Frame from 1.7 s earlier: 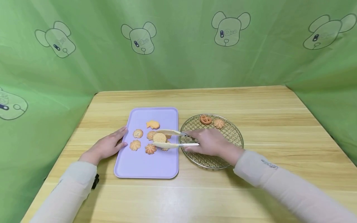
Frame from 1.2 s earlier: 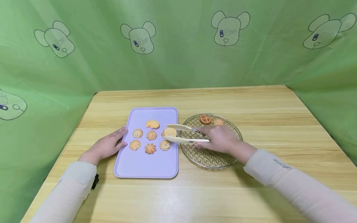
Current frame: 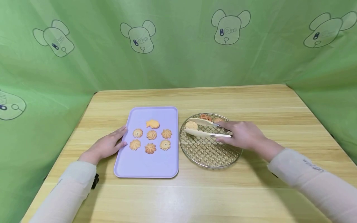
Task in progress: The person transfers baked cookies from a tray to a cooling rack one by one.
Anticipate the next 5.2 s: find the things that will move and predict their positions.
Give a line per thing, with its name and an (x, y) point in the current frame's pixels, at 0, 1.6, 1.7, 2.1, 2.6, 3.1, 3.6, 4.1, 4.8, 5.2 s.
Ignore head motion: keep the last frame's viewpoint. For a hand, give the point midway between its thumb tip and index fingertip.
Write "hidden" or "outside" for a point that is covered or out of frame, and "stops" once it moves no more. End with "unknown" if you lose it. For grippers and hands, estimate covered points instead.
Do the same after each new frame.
metal tongs with cream tips: (212, 129) (243, 130) (243, 130) (250, 133) (251, 135) (250, 134) (244, 132) (230, 132) (211, 133) (200, 135)
flat round biscuit: (191, 127) (221, 127) (221, 127) (227, 130) stops
right hand: (225, 131) (257, 131) (257, 131) (264, 134) (265, 136) (264, 134) (256, 132) (242, 131) (222, 132) (212, 134)

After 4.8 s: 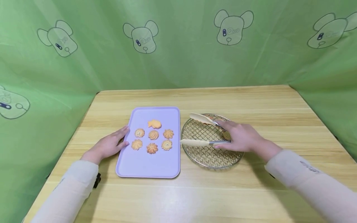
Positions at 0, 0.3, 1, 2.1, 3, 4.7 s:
metal tongs with cream tips: (213, 133) (202, 135) (191, 139) (186, 141) (185, 141) (206, 125)
scalloped cookie with center hole: (167, 145) (167, 145) (167, 145) (167, 145) (166, 144) (185, 124)
right hand: (224, 133) (214, 134) (205, 138) (199, 140) (199, 140) (219, 126)

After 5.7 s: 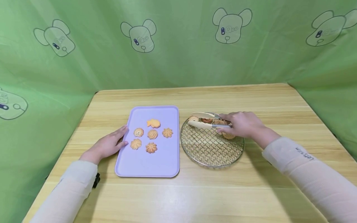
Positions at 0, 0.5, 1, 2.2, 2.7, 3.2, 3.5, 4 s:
metal tongs with cream tips: (213, 121) (214, 122) (213, 121) (192, 126) (187, 128) (185, 129) stops
right hand: (227, 122) (228, 122) (226, 121) (205, 125) (200, 127) (198, 128) stops

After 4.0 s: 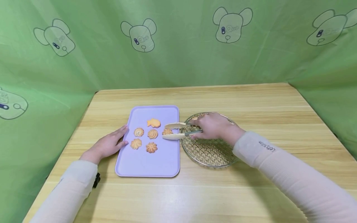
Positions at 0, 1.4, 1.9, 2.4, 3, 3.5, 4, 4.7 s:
metal tongs with cream tips: (185, 130) (199, 125) (209, 127) (218, 127) (228, 130) (232, 128) (232, 129) (228, 127)
golden star-shaped cookie: (167, 133) (177, 126) (187, 127) (195, 127) (203, 129) (209, 129) stops
right hand: (198, 129) (212, 125) (222, 126) (231, 128) (242, 129) (245, 129) (246, 129) (242, 128)

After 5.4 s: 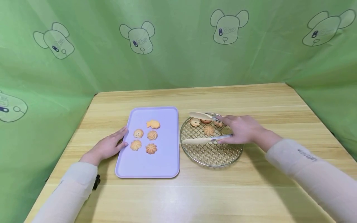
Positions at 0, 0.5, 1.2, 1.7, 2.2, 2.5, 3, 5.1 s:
metal tongs with cream tips: (212, 129) (200, 131) (181, 137) (173, 142) (171, 145) (171, 145) (171, 145) (190, 131)
browned flower-shaped cookie: (151, 149) (151, 149) (151, 149) (151, 149) (151, 149) (151, 149) (151, 148) (167, 131)
right hand: (225, 128) (211, 130) (195, 136) (188, 141) (185, 144) (185, 144) (184, 144) (205, 131)

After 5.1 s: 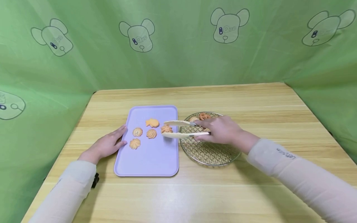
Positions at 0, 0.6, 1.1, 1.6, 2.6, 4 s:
metal tongs with cream tips: (190, 129) (200, 126) (206, 127) (212, 129) (214, 130) (195, 128)
browned flower-shaped cookie: (167, 129) (177, 126) (184, 127) (189, 129) (192, 130) (192, 131)
right hand: (204, 130) (214, 127) (220, 128) (226, 129) (227, 130) (208, 127)

